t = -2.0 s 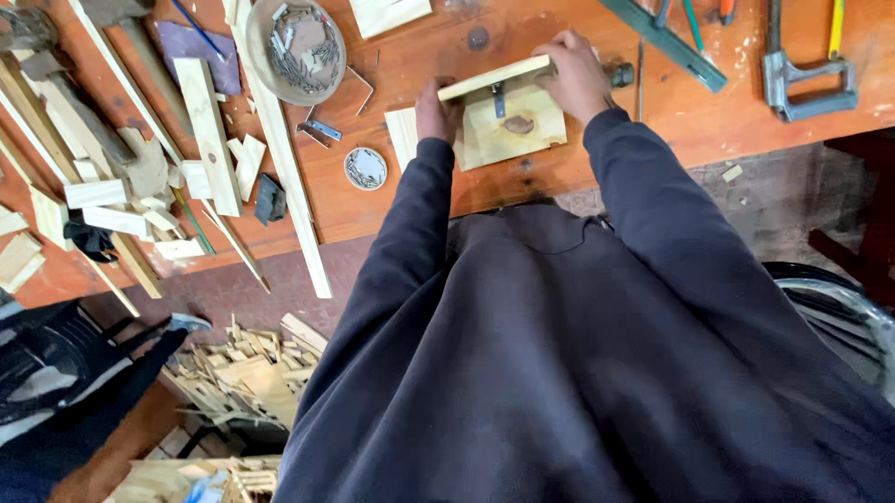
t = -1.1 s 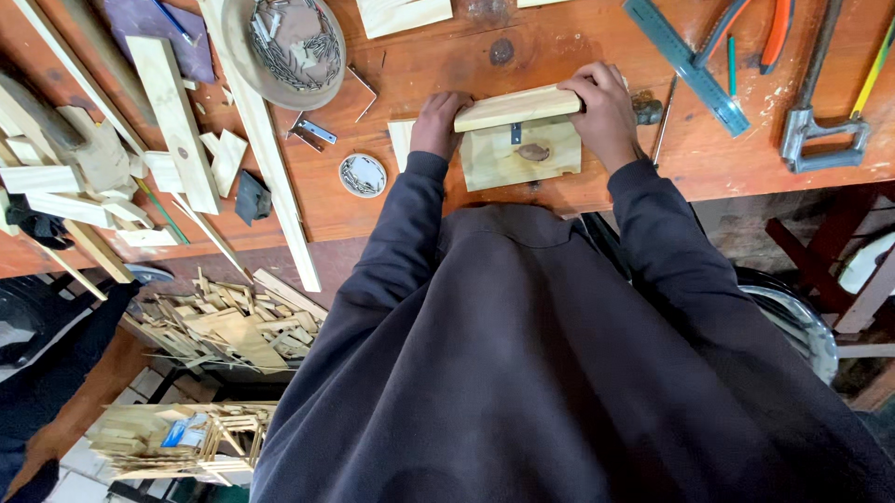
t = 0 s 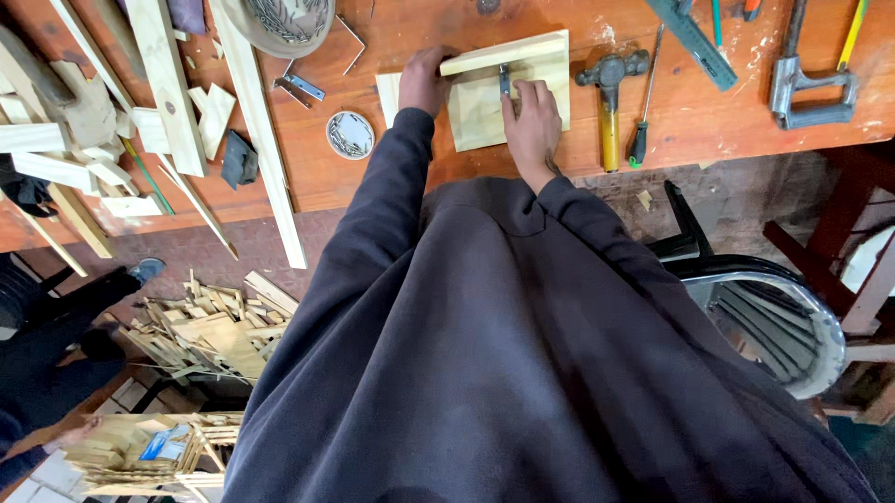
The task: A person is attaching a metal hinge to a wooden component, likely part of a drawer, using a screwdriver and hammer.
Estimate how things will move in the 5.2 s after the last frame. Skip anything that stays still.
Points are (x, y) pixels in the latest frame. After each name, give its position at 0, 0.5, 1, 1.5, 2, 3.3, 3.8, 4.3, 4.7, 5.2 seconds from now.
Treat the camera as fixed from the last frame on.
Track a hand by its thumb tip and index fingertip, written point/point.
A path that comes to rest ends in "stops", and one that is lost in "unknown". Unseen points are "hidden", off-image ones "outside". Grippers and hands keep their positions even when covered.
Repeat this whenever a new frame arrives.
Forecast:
left hand: (453, 74)/(458, 55) (449, 77)/(458, 56) (452, 77)/(458, 57) (467, 91)/(434, 73) (476, 133)/(466, 109) (449, 89)/(446, 47) (451, 88)/(448, 43) (469, 141)/(468, 126) (403, 175)/(396, 166) (401, 193)/(389, 168)
right hand: (504, 93)/(512, 85) (503, 96)/(511, 88) (503, 98)/(510, 90) (504, 100)/(505, 102) (492, 123)/(500, 117) (542, 128)/(560, 106) (575, 72)/(596, 38) (459, 182)/(457, 166) (386, 146)/(379, 147) (362, 142)/(361, 144)

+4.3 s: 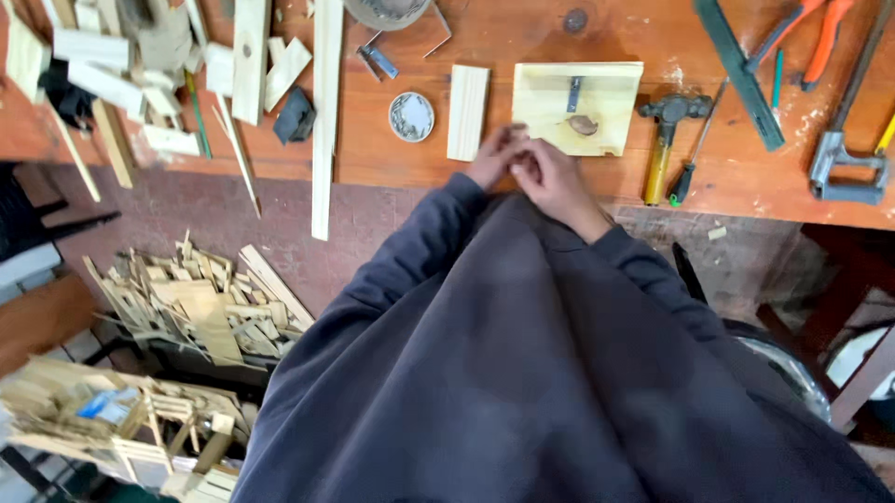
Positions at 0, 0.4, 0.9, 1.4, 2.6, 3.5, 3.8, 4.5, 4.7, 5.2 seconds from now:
small round lid of screws: (411, 116) (411, 116) (412, 113) (401, 90) stops
small metal screw: hidden hidden hidden (404, 113) (621, 148) (587, 115) (582, 108) stops
left hand: (522, 141)/(524, 127) (445, 164)/(439, 154) (440, 180)/(433, 153) (436, 159)/(424, 126) (565, 122)/(581, 102) (572, 113)/(573, 103) (573, 112)/(580, 94) (563, 110)/(569, 103) (543, 89)/(522, 60) (530, 79)/(545, 55)
right hand: (516, 166)/(519, 149) (445, 124)/(437, 124) (419, 118)/(417, 121) (408, 112)/(410, 114) (621, 140)/(619, 140) (594, 112)/(598, 106) (587, 106)/(607, 94) (587, 104)/(613, 93) (586, 103)/(612, 95) (586, 99)/(581, 97)

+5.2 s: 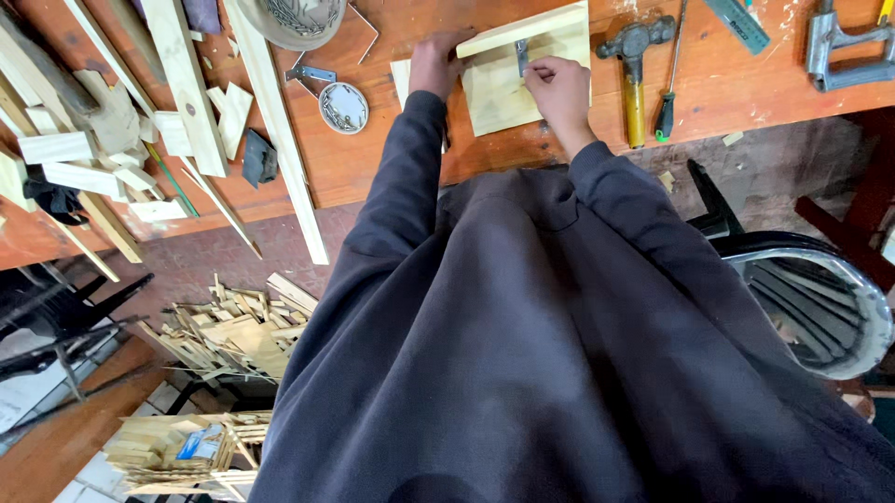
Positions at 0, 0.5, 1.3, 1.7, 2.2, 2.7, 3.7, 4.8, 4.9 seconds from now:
left hand: (468, 59)/(475, 30) (459, 65)/(470, 36) (468, 64)/(473, 40) (467, 66)/(471, 42) (473, 83)/(454, 90) (520, 79)/(523, 72) (518, 79)/(522, 71) (518, 79)/(518, 80) (517, 79)/(516, 81)
right hand: (526, 69)/(522, 68) (523, 73)/(523, 74) (520, 86)/(522, 83) (520, 86)/(521, 84) (523, 78)/(524, 81) (524, 74)/(520, 82) (528, 77)/(525, 90) (654, 85)/(694, 92) (653, 106)/(685, 106)

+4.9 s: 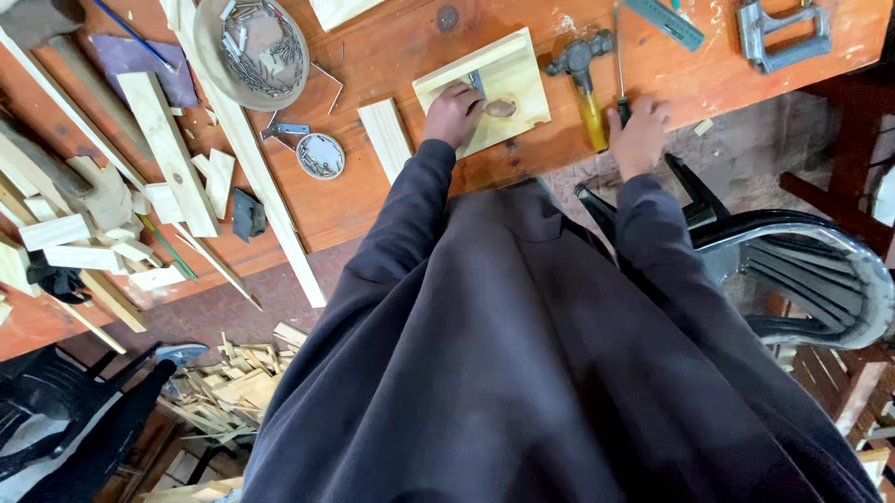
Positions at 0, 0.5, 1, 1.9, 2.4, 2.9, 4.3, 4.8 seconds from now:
black and green screwdriver: (622, 92) (615, 124) (510, 132) (511, 131) (513, 120) (497, 113) (503, 102) (508, 105)
right hand: (616, 104)/(646, 99) (602, 128)/(620, 110) (519, 141)/(520, 135) (514, 138)/(526, 129) (528, 140)/(513, 120) (505, 112)/(525, 115) (497, 95)/(530, 99) (517, 103)/(537, 105)

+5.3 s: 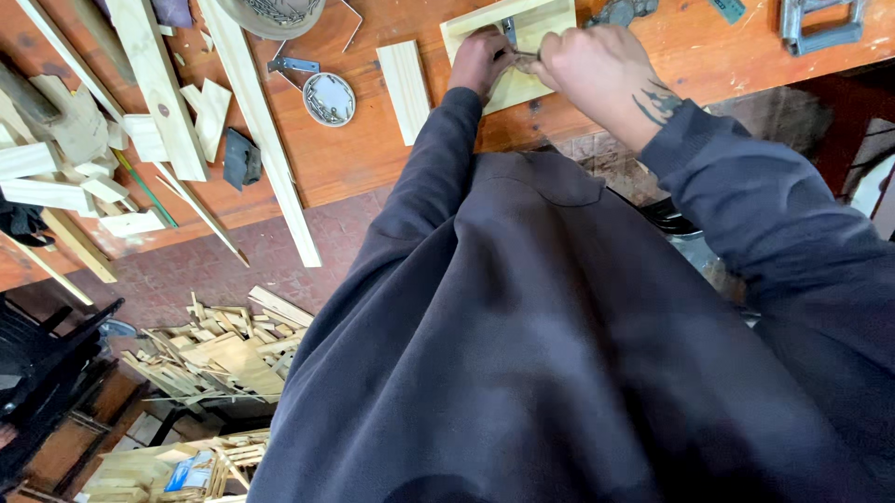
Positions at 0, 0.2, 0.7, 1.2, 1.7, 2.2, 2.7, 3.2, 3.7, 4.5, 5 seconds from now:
black and green screwdriver: (540, 54) (542, 47) (545, 57) (533, 52) (525, 54) (508, 28) (508, 27) (520, 51) (511, 46) hidden hidden
right hand: (544, 58)/(569, 65) (528, 59)/(551, 22) (553, 55)/(576, 71) (568, 60)/(558, 63) (570, 59)/(547, 62) (552, 59)/(529, 45) (536, 49)/(539, 55) (561, 46)/(557, 71) (549, 68)/(527, 57) (532, 46)/(531, 60) (532, 52)/(528, 60)

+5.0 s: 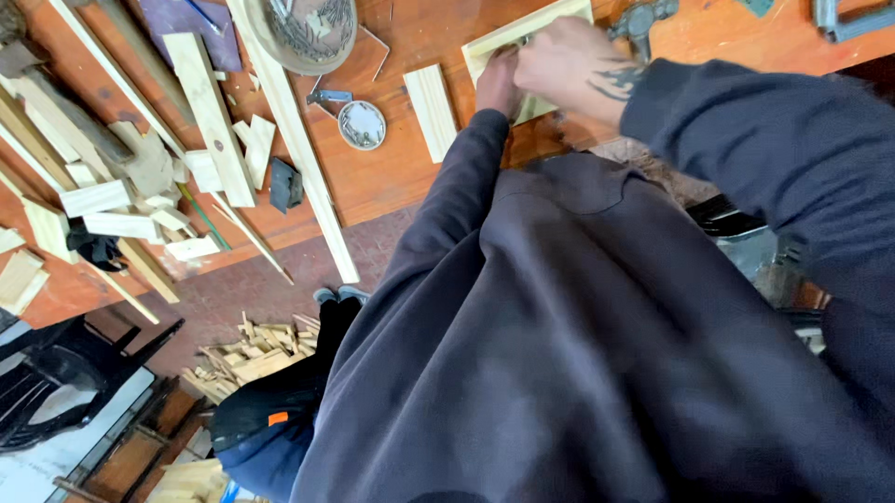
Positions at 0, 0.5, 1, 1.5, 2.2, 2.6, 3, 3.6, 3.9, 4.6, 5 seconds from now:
black and green screwdriver: hidden (533, 79) (537, 73) hidden hidden (529, 63) (543, 62) (565, 62) (549, 63) stops
right hand: (551, 75)/(548, 82) (566, 100)/(562, 103) (570, 84)/(566, 84) (559, 67)/(556, 76) (557, 65)/(556, 71) (559, 60)/(559, 71) (563, 89)/(551, 81) (595, 61)/(590, 67) (571, 64)/(575, 62) (565, 53)/(579, 65) (581, 52)/(584, 64)

